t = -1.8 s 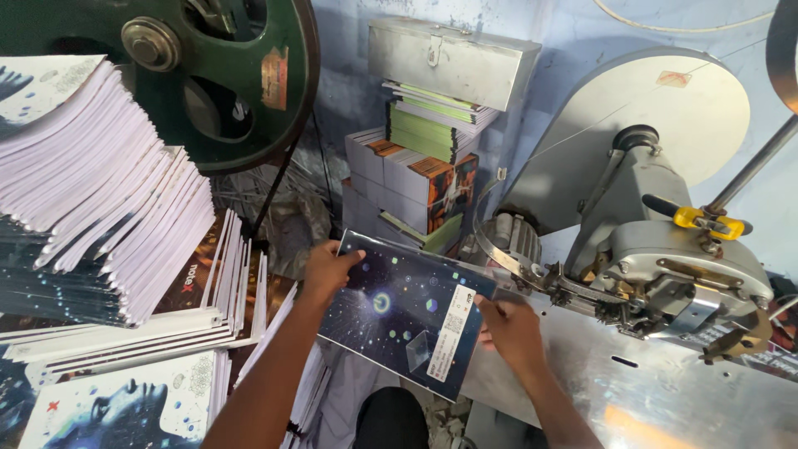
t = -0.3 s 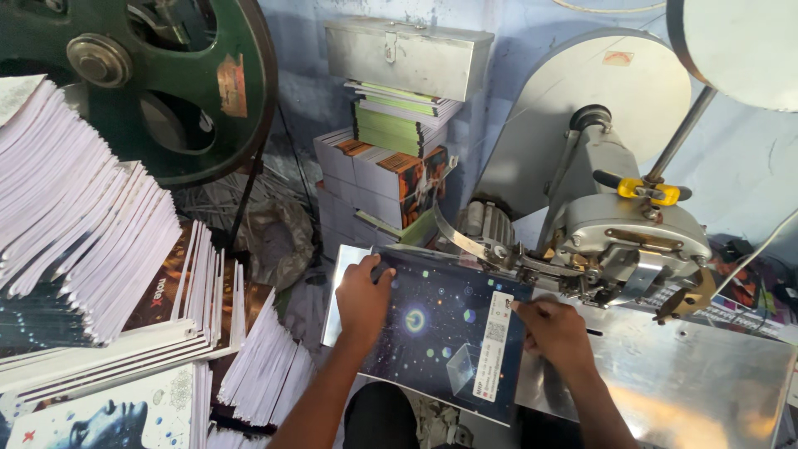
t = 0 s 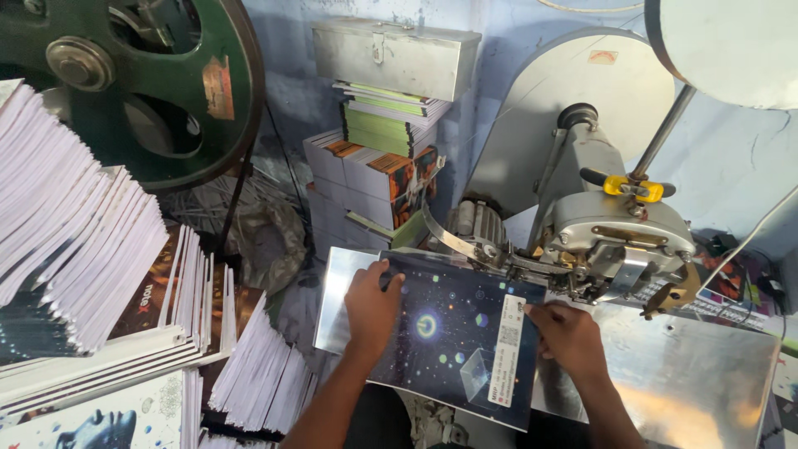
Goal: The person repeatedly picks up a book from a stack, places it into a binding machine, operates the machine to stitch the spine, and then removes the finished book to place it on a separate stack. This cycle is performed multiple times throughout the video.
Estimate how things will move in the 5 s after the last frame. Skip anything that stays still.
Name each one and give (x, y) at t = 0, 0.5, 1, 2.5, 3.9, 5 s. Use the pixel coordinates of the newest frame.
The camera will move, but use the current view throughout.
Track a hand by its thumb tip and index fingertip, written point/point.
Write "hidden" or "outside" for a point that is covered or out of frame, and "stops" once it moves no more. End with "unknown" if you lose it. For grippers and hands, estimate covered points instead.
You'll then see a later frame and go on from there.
notebook with dark blue space and face cover: (456, 339) (485, 346) (511, 350) (517, 347) (568, 360) (581, 363)
left hand: (399, 276)/(385, 261) (427, 281)/(412, 266) (452, 288)/(438, 273) (460, 295)/(447, 276) (504, 309)/(498, 284) (514, 317)/(510, 291)
right hand: (529, 310)/(532, 319) (561, 316)/(563, 324) (589, 320)/(597, 325) (596, 332)/(614, 301) (601, 330)/(618, 295) (617, 331)/(635, 298)

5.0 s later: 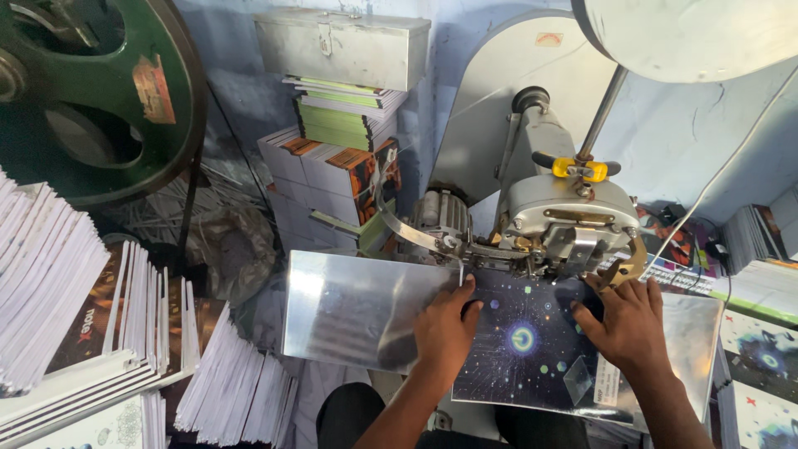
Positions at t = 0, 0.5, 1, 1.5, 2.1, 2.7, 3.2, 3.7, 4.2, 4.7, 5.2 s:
notebook with dark blue space and face cover: (544, 345) (552, 345) (578, 349) (594, 350) (606, 350) (611, 353) (613, 352) (618, 351) (627, 351) (651, 351) (690, 354)
left hand: (477, 306)/(472, 280) (489, 307)/(483, 280) (508, 310)/(502, 280) (511, 312)/(519, 290) (525, 312)/(530, 286) (529, 314)/(535, 289) (529, 316)/(536, 291) (531, 316)/(537, 290) (547, 343)/(547, 288) (553, 363)/(555, 293) (557, 370)/(563, 308)
right hand: (577, 311)/(593, 277) (571, 311)/(588, 272) (552, 304)/(563, 278) (561, 307)/(578, 277) (572, 308)/(590, 282) (577, 307)/(593, 280) (578, 308)/(594, 281) (584, 310)/(597, 283) (636, 333)/(629, 285) (659, 328)/(649, 281) (696, 322)/(691, 289)

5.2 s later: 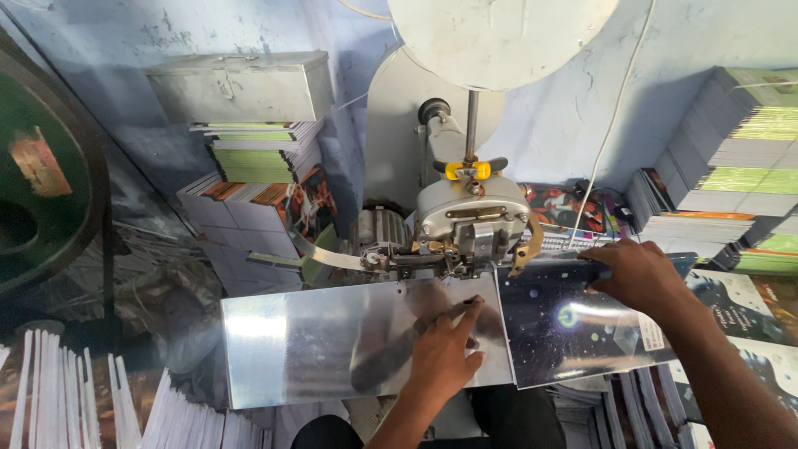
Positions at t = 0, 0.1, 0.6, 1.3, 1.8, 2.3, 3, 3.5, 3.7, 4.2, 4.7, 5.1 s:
notebook with dark blue space and face cover: (591, 318) (598, 316) (629, 314) (760, 268) (669, 303) (643, 302) (647, 300) (639, 305) (633, 303) (660, 291) (763, 299) (718, 301)
left hand: (481, 360)/(477, 300) (483, 360)/(479, 299) (490, 361)/(479, 296) (533, 371)/(486, 301) (530, 378)/(491, 300) (556, 306)/(556, 309) (570, 295)/(580, 303) (561, 291)/(569, 302) (559, 293)/(567, 302) (573, 290)/(563, 299) (573, 299)/(561, 296) (570, 302)/(560, 297)
right hand: (590, 288)/(583, 259) (594, 286)/(588, 257) (630, 285)/(629, 261) (773, 283)/(788, 295) (660, 302)/(648, 275) (590, 321)/(593, 280) (614, 348)/(641, 311) (670, 356)/(663, 346) (660, 358)/(660, 348) (694, 356)/(704, 339) (781, 367)/(794, 354) (734, 354)/(740, 345)

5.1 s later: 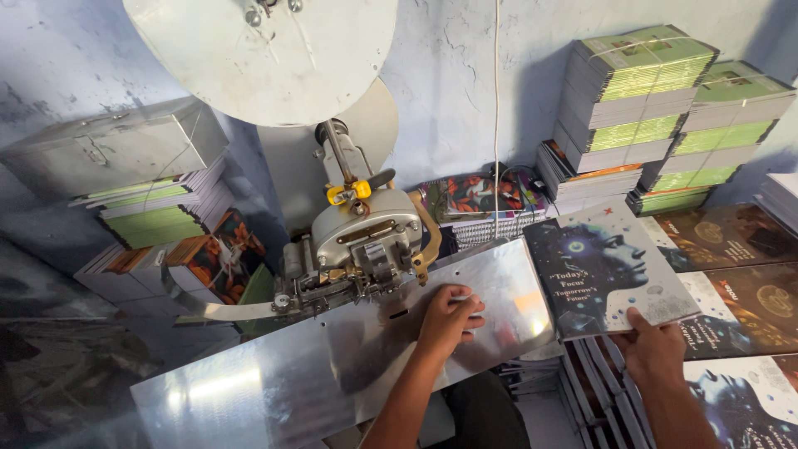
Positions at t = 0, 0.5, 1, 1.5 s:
notebook with dark blue space and face cover: (607, 268) (570, 268) (616, 251) (616, 251)
right hand: (634, 313)/(639, 303) (586, 308)/(592, 301) (588, 273)/(621, 260) (487, 265)/(499, 227)

